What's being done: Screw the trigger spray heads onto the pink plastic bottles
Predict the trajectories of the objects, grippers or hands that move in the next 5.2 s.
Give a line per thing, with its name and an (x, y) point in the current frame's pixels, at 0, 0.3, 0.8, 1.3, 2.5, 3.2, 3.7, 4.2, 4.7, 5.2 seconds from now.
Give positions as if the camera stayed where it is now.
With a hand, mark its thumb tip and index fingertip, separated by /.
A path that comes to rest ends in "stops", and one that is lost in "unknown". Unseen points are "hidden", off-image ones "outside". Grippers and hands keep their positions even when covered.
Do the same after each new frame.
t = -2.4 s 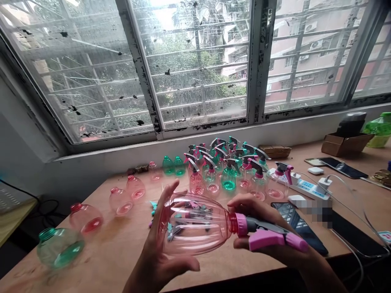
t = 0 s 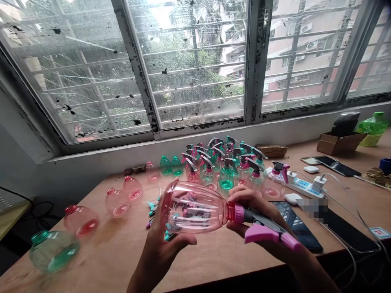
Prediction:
translucent pink plastic bottle: (194, 207) (194, 210) (191, 226) (194, 220) (194, 217) (190, 217) (195, 221) (195, 216) stops
pink and grey trigger spray head: (264, 225) (267, 228) (265, 226) (271, 231) (268, 224) (262, 231) (267, 226) (268, 227) (273, 225) (270, 229)
left hand: (192, 234)/(176, 188) (196, 238)/(162, 190) (202, 248)/(154, 189) (193, 240)/(157, 194) (190, 236)/(163, 197) (189, 257)/(166, 190) (203, 258)/(169, 188) (194, 237)/(166, 192) (196, 238)/(165, 191) (190, 231)/(165, 191)
right hand: (230, 228)/(230, 205) (236, 230)/(230, 206) (229, 232)/(228, 210) (232, 236)/(227, 213) (237, 230)/(229, 213) (231, 239)/(227, 211) (231, 229)/(231, 207) (233, 235)/(230, 209) (233, 233)/(230, 206) (234, 234)/(229, 205)

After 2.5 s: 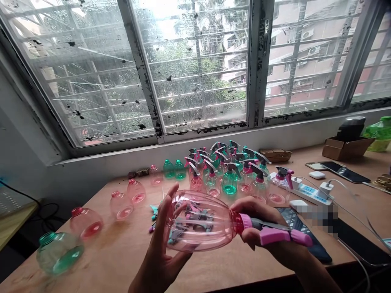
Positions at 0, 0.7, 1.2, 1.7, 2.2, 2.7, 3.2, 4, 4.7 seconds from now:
pink and grey trigger spray head: (274, 230) (267, 237) (273, 232) (273, 233) (279, 232) (275, 235) (270, 233) (279, 238) (280, 242)
left hand: (195, 240)/(169, 200) (194, 260)/(171, 193) (208, 262)/(175, 192) (199, 241)/(172, 195) (201, 242)/(171, 194) (195, 234)/(171, 195) (198, 237)/(171, 195) (205, 249)/(177, 196) (206, 257)/(175, 197)
right hand: (242, 235)/(233, 218) (236, 245)/(231, 216) (236, 234)/(235, 212) (238, 241)/(234, 213) (238, 238)/(235, 211) (239, 240)/(233, 209) (244, 251)/(232, 211) (243, 238)/(236, 215) (243, 245)/(233, 217)

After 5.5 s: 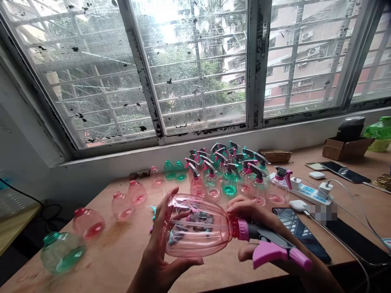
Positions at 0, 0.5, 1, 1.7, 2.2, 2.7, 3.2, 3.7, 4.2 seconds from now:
pink and grey trigger spray head: (271, 243) (273, 242) (275, 237) (273, 241) (276, 245) (280, 247) (281, 242) (284, 244) (279, 247)
left hand: (201, 255)/(174, 198) (198, 251)/(171, 195) (204, 255)/(171, 196) (197, 264)/(172, 194) (191, 254)/(170, 194) (205, 273)/(168, 196) (206, 273)/(168, 196) (206, 277)/(170, 198) (202, 252)/(172, 195)
right hand: (239, 256)/(230, 218) (235, 248)/(230, 217) (239, 246)/(230, 214) (237, 250)/(231, 217) (233, 244)/(230, 219) (238, 246)/(237, 221) (241, 244)/(233, 219) (244, 240)/(235, 219) (240, 253)/(234, 218)

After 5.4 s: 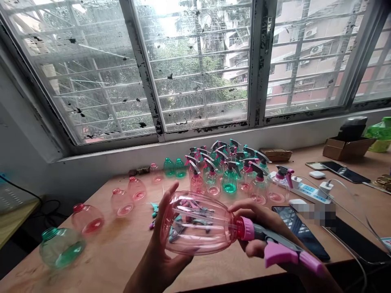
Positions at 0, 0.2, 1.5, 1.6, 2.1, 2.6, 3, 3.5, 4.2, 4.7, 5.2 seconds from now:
translucent pink plastic bottle: (198, 223) (197, 220) (198, 231) (199, 227) (199, 223) (197, 228) (197, 217) (200, 214) (198, 214) (195, 216) (195, 212)
pink and grey trigger spray head: (281, 245) (277, 248) (279, 256) (283, 254) (282, 256) (284, 261) (267, 244) (271, 251) (261, 261) (260, 261) (260, 244)
left hand: (197, 245)/(166, 194) (200, 260)/(176, 193) (197, 263)/(167, 191) (199, 257)/(173, 196) (199, 247)/(169, 194) (195, 265)/(173, 193) (199, 260)/(174, 188) (198, 241)/(173, 189) (193, 231)/(178, 192) (186, 237)/(174, 194) (190, 234)/(167, 188)
right hand: (241, 259)/(230, 215) (233, 245)/(230, 214) (236, 254)/(225, 210) (241, 236)/(226, 211) (241, 259)/(227, 211) (239, 268)/(223, 213) (230, 242)/(224, 212) (235, 267)/(226, 208) (228, 258)/(221, 215) (229, 256)/(231, 220) (237, 231)/(229, 216)

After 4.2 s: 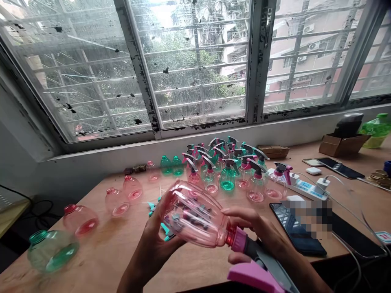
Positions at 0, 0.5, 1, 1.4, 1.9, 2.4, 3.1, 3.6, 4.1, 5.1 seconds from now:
translucent pink plastic bottle: (195, 215) (192, 217) (192, 213) (193, 221) (193, 222) (189, 218) (196, 223) (188, 229) (190, 234) (195, 223)
pink and grey trigger spray head: (263, 265) (262, 265) (261, 247) (268, 254) (271, 256) (260, 256) (283, 255) (281, 256) (278, 261) (281, 263)
left hand: (190, 233)/(174, 192) (183, 240)/(170, 195) (187, 237)/(163, 188) (194, 253)/(168, 192) (190, 259)/(168, 194) (176, 228)/(179, 203) (195, 259)/(173, 195) (195, 289)/(167, 197) (191, 291)/(163, 195) (194, 262)/(170, 194)
right hand: (228, 261)/(220, 216) (228, 260)/(231, 222) (237, 232)/(228, 217) (234, 239)/(233, 224) (231, 240)/(232, 218) (242, 255)/(231, 240) (235, 245)/(236, 222) (229, 241)/(233, 222) (232, 247)/(235, 227) (233, 249)/(237, 225)

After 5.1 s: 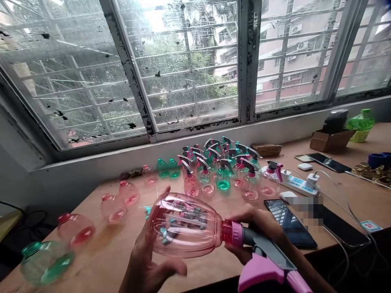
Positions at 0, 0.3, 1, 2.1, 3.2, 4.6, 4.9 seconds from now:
translucent pink plastic bottle: (187, 225) (183, 232) (182, 247) (192, 266) (184, 226) (197, 247) (194, 221)
pink and grey trigger spray head: (266, 258) (283, 290) outside outside (265, 271) outside (283, 261)
left hand: (186, 263)/(163, 198) (178, 257)/(151, 212) (171, 288)/(150, 229) outside/(147, 263) (172, 268)/(151, 210) outside/(144, 247) (174, 244)/(160, 214)
right hand: (224, 248)/(227, 224) (231, 265)/(235, 242) (239, 281)/(247, 262) (248, 281)/(258, 251) (225, 246)/(234, 230) outside/(269, 264) (231, 251)/(241, 228)

